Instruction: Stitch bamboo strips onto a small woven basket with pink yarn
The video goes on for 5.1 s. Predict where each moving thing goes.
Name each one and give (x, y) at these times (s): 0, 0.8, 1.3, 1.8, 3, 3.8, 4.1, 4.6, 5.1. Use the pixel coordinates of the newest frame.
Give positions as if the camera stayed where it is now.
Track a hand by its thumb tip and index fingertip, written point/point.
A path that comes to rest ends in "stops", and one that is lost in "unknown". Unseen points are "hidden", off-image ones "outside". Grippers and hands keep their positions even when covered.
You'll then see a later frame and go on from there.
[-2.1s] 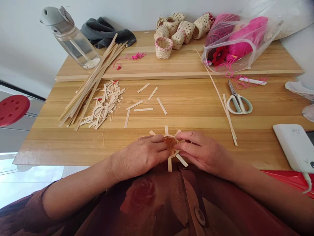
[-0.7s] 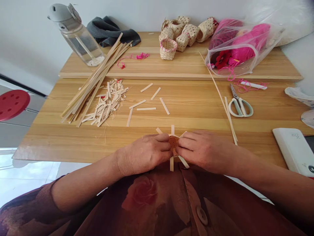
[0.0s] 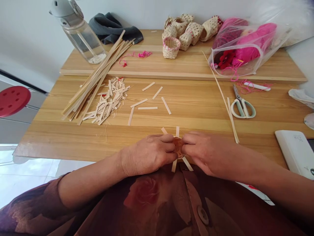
small woven basket with protruding strips: (178, 147) (178, 145) (177, 145) (175, 145) (174, 137) (173, 136) (169, 131) (178, 133) (177, 131)
short flat bamboo strip: (131, 116) (131, 116) (131, 116) (131, 116) (131, 116) (138, 128) (142, 134) (145, 136) (148, 129)
left hand: (176, 162)/(178, 159) (177, 159)/(171, 160) (172, 157)/(184, 154) (171, 155)/(178, 141) (124, 121)/(129, 119) (134, 129)/(138, 127) (139, 134)/(142, 132) (142, 136)/(145, 133) (138, 129)/(142, 131)
right hand: (188, 153)/(189, 161) (188, 154)/(183, 159) (189, 156)/(183, 160) (181, 156)/(185, 158) (195, 137)/(188, 133) (189, 152)/(181, 149) (179, 148)/(169, 143) (195, 133)/(183, 131) (212, 122)/(203, 119)

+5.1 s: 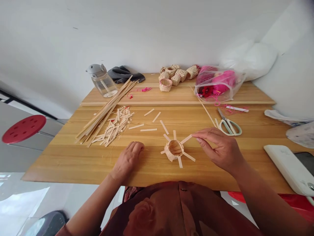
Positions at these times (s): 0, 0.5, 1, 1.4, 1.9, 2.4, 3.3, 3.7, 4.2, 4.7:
yellow needle with pink yarn: hidden hidden hidden (220, 92) (227, 95) (216, 101) (225, 136) (228, 122) (272, 88) (207, 74)
scissors with pale handles: (227, 124) (227, 124) (227, 124) (227, 124) (227, 124) (228, 139) (218, 136) (226, 120) (248, 124) (248, 124)
short flat bamboo strip: (150, 148) (154, 141) (154, 139) (154, 139) (159, 138) (166, 136) (155, 138) (155, 138) (154, 138) hidden
medium flat bamboo strip: (224, 137) (224, 137) (224, 137) (224, 137) (224, 137) (230, 146) (224, 146) (225, 130) (249, 132) (249, 132)
left hand: (141, 149)/(144, 150) (150, 141)/(153, 142) (151, 140)/(151, 139) (152, 141)/(152, 140) (152, 140)/(154, 139) (160, 137)/(161, 135) (152, 140)/(152, 138) (151, 141)/(152, 140) (148, 139)/(148, 135) (176, 107)/(178, 93)
right hand: (201, 140)/(193, 137) (226, 125)/(223, 125) (230, 109)/(228, 110) (218, 91)/(222, 91) (230, 99)/(229, 103) (217, 103)/(220, 109) (227, 140)/(226, 143) (229, 124)/(227, 127) (273, 93)/(266, 99) (215, 84)/(208, 87)

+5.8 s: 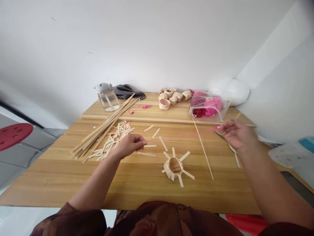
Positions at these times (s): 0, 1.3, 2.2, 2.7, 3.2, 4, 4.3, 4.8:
yellow needle with pink yarn: hidden (190, 134) (185, 139) (184, 138) (181, 142) (175, 138) (177, 136) (178, 134)
long thin bamboo strip: (202, 144) (216, 141) stops
left hand: (148, 143)/(144, 145) (164, 144)/(162, 153) (167, 139)/(167, 145) (170, 142)/(168, 146) (176, 151)/(170, 152) (167, 140)/(169, 140) (170, 139)/(167, 140) (175, 138)/(174, 137)

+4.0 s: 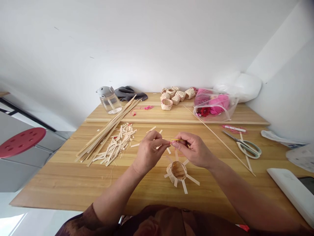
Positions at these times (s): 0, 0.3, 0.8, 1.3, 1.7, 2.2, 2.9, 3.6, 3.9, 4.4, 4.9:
yellow needle with pink yarn: (177, 141) (179, 139) (181, 136) (182, 137) (183, 135) (187, 131) (192, 130) (185, 138) (191, 129) (195, 128) (195, 128)
left hand: (169, 143)/(170, 143) (171, 143)/(168, 143) (177, 140)/(176, 140) (179, 143)/(174, 143) (178, 143)/(169, 142) (175, 141)/(167, 142) (168, 138)/(164, 135) (180, 148)/(178, 141) (173, 141)/(171, 145) (172, 138)/(166, 142) (168, 135)/(160, 136)
right hand: (174, 143)/(175, 147) (176, 140)/(176, 141) (178, 137)/(176, 138) (177, 138)/(177, 140) (178, 137)/(178, 139) (184, 133)/(184, 134) (189, 130)/(189, 133) (182, 137)/(182, 138) (187, 132)/(187, 133) (192, 129)/(192, 130) (187, 131)/(189, 133)

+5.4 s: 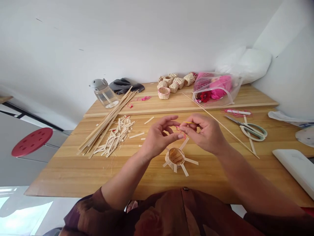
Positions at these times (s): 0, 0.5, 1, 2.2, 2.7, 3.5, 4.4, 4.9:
yellow needle with pink yarn: (187, 124) (247, 155) (208, 182) (179, 200) (180, 204) (187, 199) (188, 208) (212, 169)
left hand: (182, 134)/(177, 120) (185, 158)/(177, 158) (181, 193)/(176, 194) (171, 202)/(170, 206) (179, 217)/(176, 205) (181, 215)/(175, 201) (184, 222)/(178, 208) (147, 186)/(143, 181)
right hand: (181, 126)/(183, 129) (237, 155)/(235, 154) (203, 189)/(202, 190) (173, 207)/(176, 213) (176, 211)/(184, 223) (178, 208)/(184, 218) (179, 209)/(186, 221) (212, 173)/(206, 177)

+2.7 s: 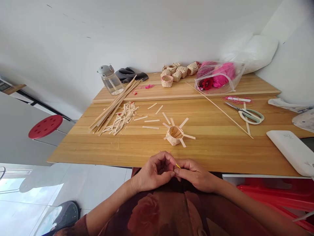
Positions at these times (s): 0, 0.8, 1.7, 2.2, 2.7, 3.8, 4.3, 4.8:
yellow needle with pink yarn: (178, 166) (183, 162) (184, 169) (206, 135) (250, 126) (243, 121) (240, 119) (194, 123)
left hand: (176, 173)/(174, 166) (178, 172)/(174, 164) (180, 177)/(176, 169) (150, 150)/(147, 147) (128, 148)/(124, 148) (167, 145)/(170, 142) unknown
right hand: (173, 170)/(180, 180) (175, 166)/(181, 177) (176, 169)/(182, 179) (206, 141)/(201, 145) (249, 129)/(253, 123) unknown

